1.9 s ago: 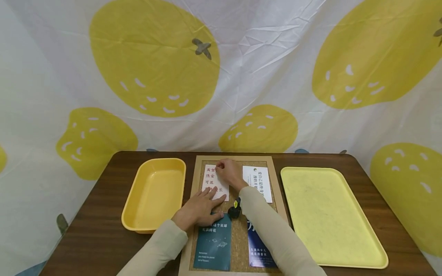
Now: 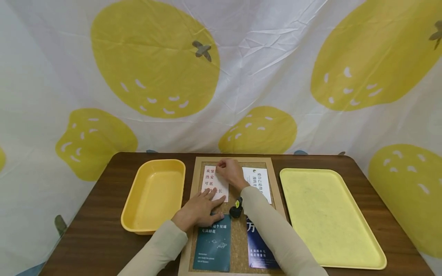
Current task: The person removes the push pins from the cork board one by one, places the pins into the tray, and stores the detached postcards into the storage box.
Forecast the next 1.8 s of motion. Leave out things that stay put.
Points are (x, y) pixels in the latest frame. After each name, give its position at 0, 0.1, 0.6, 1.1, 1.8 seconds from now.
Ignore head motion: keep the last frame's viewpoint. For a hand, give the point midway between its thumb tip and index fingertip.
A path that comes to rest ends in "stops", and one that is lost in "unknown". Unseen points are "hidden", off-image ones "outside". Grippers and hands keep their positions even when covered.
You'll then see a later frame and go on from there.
small metallic push pin: (217, 168) (217, 168) (219, 167) (226, 164) (240, 163)
right hand: (220, 166) (220, 166) (222, 165) (229, 164) (241, 162)

